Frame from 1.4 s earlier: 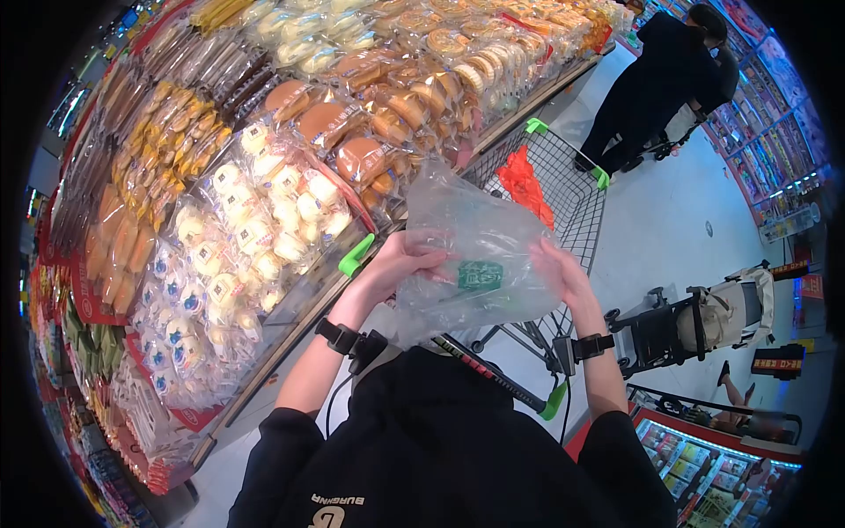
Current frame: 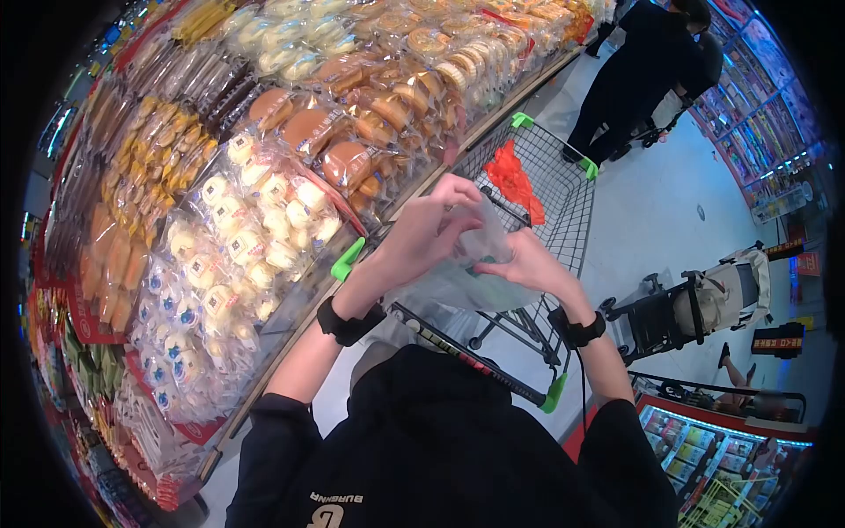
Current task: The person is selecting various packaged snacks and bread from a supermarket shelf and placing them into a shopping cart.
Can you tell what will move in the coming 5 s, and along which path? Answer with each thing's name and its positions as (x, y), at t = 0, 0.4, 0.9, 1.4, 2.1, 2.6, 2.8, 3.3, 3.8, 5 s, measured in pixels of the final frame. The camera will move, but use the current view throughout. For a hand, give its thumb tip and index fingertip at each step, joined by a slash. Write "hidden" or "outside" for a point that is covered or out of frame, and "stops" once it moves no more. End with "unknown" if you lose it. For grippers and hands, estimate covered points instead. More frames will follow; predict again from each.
clear plastic bag with green print: (473, 253) (474, 240) (476, 256) (465, 290) (480, 239) (461, 256) (463, 287) (458, 277) (441, 247) (434, 265)
left hand: (464, 221)/(471, 193) (428, 216)/(456, 219) (431, 245)/(444, 242) (445, 268)/(465, 263) (427, 229)/(428, 220) (439, 257)/(446, 248) (429, 275)/(440, 277) (422, 287)/(441, 284) (443, 264)/(441, 258) (428, 282)/(425, 260)
right hand: (482, 280)/(485, 252) (486, 231)/(483, 214) (510, 254)/(502, 248) (471, 297)/(457, 250) (486, 252)/(488, 242) (488, 259)/(480, 260) (493, 267)/(481, 266) (469, 287)/(463, 268) (453, 238)/(453, 219) (431, 281)/(429, 249)

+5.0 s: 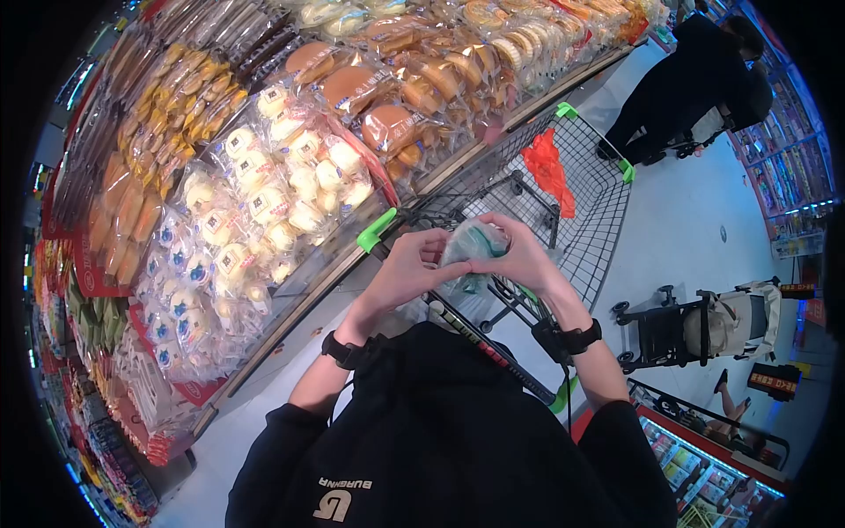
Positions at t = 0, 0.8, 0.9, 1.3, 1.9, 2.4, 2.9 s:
clear plastic bag with green print: (471, 248) (476, 252) (475, 261) (456, 273) (554, 233) (527, 277) (525, 267)
left hand: (463, 266)/(462, 241) (440, 260)/(467, 253) (445, 269)/(464, 257) (453, 293)/(456, 270) (456, 250)/(458, 231) (436, 244)/(451, 236) (440, 250)/(449, 236)
right hand: (467, 265)/(467, 230) (472, 264)/(469, 249) (468, 271)/(467, 259) (462, 284)/(465, 273) (553, 239)/(551, 238) (526, 275)/(530, 256) (527, 265)/(536, 248)

